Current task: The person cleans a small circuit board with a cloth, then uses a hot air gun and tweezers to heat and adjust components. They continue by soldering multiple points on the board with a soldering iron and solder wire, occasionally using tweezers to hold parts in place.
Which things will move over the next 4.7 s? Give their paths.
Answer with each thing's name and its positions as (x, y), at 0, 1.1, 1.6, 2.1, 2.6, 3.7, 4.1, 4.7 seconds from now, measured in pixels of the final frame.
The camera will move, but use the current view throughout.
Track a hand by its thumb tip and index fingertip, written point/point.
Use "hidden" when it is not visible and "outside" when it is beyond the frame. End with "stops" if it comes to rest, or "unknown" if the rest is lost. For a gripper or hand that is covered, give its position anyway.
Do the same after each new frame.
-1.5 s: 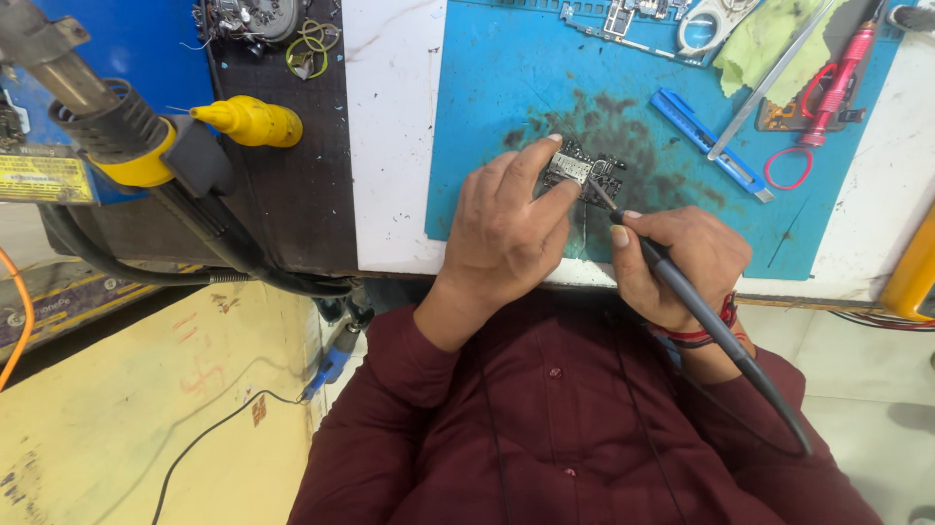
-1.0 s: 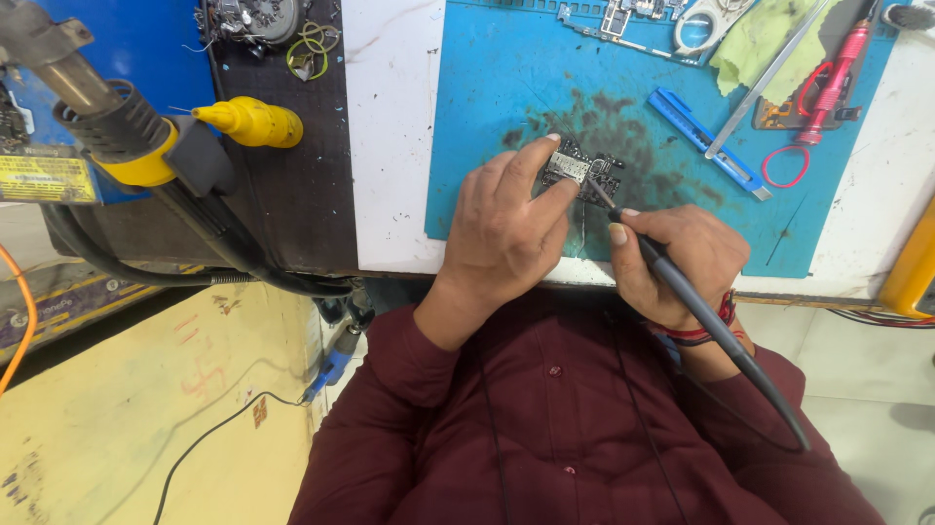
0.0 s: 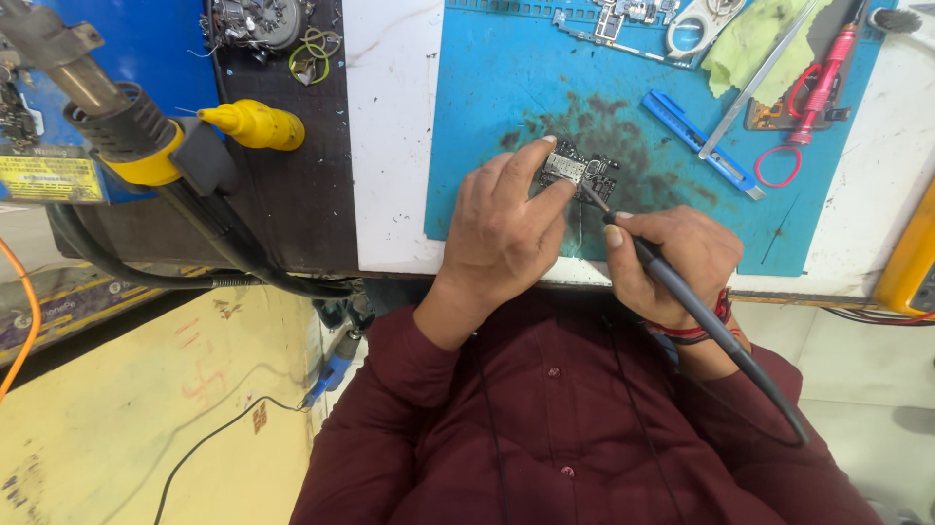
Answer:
grey soldering iron: (678, 287) (708, 278) (715, 259) (811, 220) (738, 186) (904, 357) (697, 292) (716, 261)
small black circuit board: (577, 174) (576, 174) (594, 182) (593, 175) stops
metal tweezers: (758, 80) (758, 80) (758, 80) (758, 80) (764, 72) (536, 152) (514, 155) (535, 166)
left hand: (555, 203)/(567, 179) (553, 207)/(568, 184) (621, 215)/(589, 153) (588, 230)/(570, 177) (584, 225)/(575, 183) (564, 183)/(567, 157) (552, 170)/(544, 153) (571, 167)/(560, 161)
right hand: (612, 222)/(630, 223) (648, 213)/(660, 203) (677, 203)/(720, 170) (788, 164)/(829, 151) (721, 133)/(769, 120) (899, 371)/outside (649, 235)/(669, 224) (649, 200)/(661, 201)

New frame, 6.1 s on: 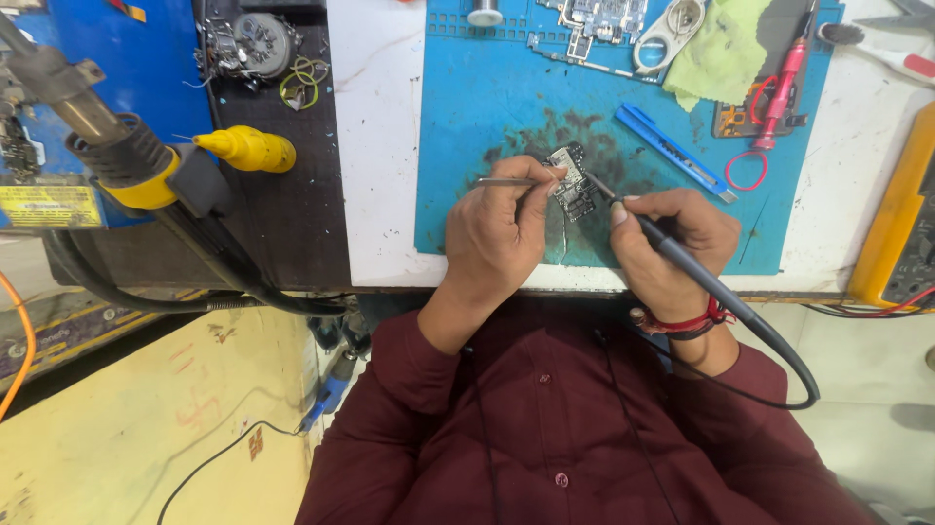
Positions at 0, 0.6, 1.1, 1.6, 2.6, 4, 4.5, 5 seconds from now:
grey soldering iron: (688, 264) (689, 268) (685, 265) (681, 263) (674, 258) (661, 269) stops
right hand: (621, 205)/(635, 206) (618, 206)/(630, 204) (618, 205)/(629, 200) (613, 202)/(627, 198) (608, 200)/(622, 193) (599, 201)/(618, 201) stops

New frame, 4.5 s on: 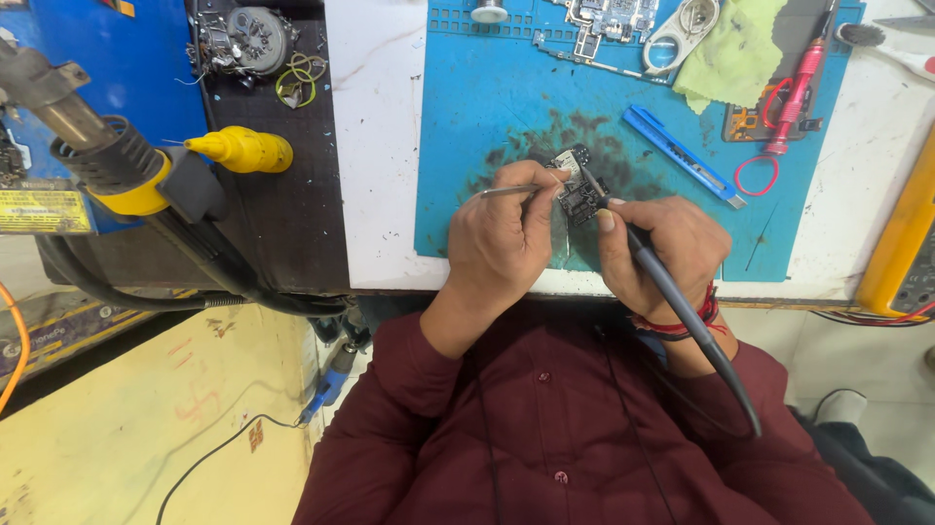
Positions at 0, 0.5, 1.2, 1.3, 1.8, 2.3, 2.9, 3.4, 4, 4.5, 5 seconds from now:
grey soldering iron: (663, 280) (661, 279) (661, 280) (662, 280) (664, 280) (665, 280) (674, 283) (657, 303) stops
right hand: (604, 208)/(620, 210) (603, 207)/(620, 209) (606, 208)/(623, 210) (609, 207)/(624, 209) (608, 207)/(623, 209) (607, 204)/(623, 206) (618, 206)/(629, 206) (606, 245)/(620, 240) (600, 245)/(613, 240) (601, 240)/(616, 238) (607, 239)/(621, 237)

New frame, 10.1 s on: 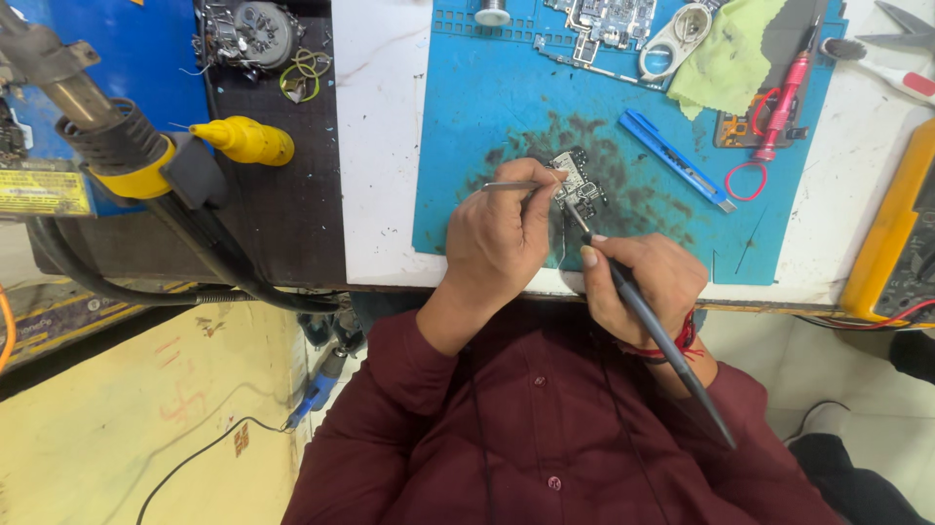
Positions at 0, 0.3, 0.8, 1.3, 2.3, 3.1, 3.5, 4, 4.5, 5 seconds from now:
grey soldering iron: (644, 314) (641, 313) (634, 313) (636, 313) (636, 314) (641, 310) (641, 316) (640, 315) (652, 322) (603, 263)
metal tweezers: (520, 185) (521, 184) (519, 186) (519, 186) (520, 187) (519, 187) (519, 187) (519, 187) (519, 186) (467, 185)
left hand: (552, 184)/(538, 176) (553, 183)/(539, 175) (551, 186)/(538, 178) (550, 184)/(537, 176) (551, 185)/(540, 178) (551, 184)/(540, 177) (551, 185)/(540, 178) (554, 185)/(540, 177) (554, 185)/(540, 177) (504, 183)/(488, 169)
right hand: (589, 246)/(602, 244) (590, 244)/(603, 241) (585, 249)/(599, 245) (587, 250)/(598, 245) (590, 249)/(600, 246) (596, 242)/(608, 239) (591, 248)/(604, 246) (591, 251)/(602, 248) (604, 253)/(613, 252) (583, 242)/(578, 170)

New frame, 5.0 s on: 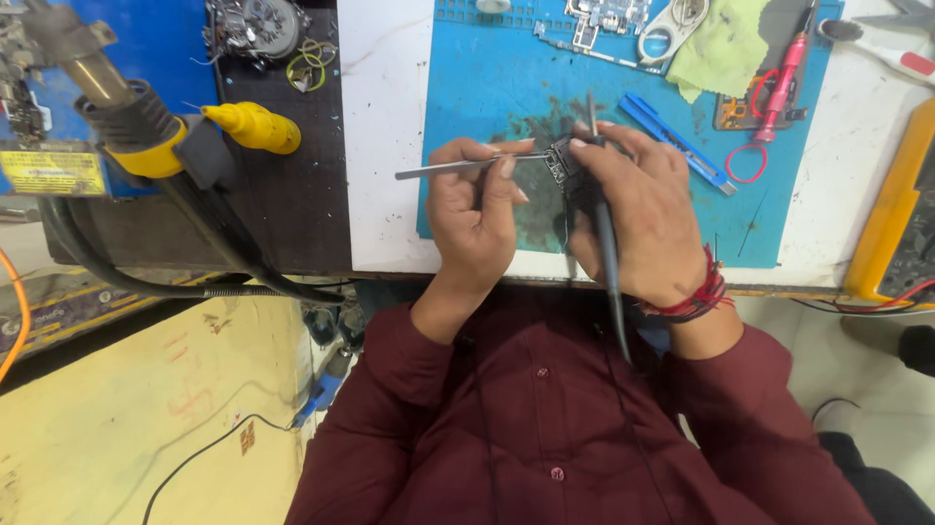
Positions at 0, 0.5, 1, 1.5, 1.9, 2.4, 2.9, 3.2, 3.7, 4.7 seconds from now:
grey soldering iron: (606, 241) (600, 231) (647, 258) (670, 262) (671, 264) (668, 264) (670, 269) (670, 277) (668, 284) (688, 249)
small black circuit board: (565, 165) (567, 170) (584, 174) stops
metal tweezers: (470, 165) (477, 170) (509, 174) (514, 175) (515, 175) (514, 174) (512, 175) (508, 178) (496, 191) (503, 171)
left hand: (507, 163)/(491, 149) (519, 170)/(500, 156) (543, 172)/(530, 167) (545, 172)/(530, 167) (545, 172)/(530, 167) (545, 174)/(530, 169) (547, 175)/(534, 170) (540, 179)/(534, 171) (534, 193)/(523, 179) (536, 173)/(526, 167)
right hand: (586, 222)/(580, 147) (547, 207)/(598, 138) (608, 206)/(627, 190) (604, 213)/(615, 209) (602, 214)/(613, 210) (601, 213)/(612, 209) (597, 214)/(610, 210) (598, 220)/(609, 214) (604, 224)/(622, 216) (621, 200)/(622, 195)

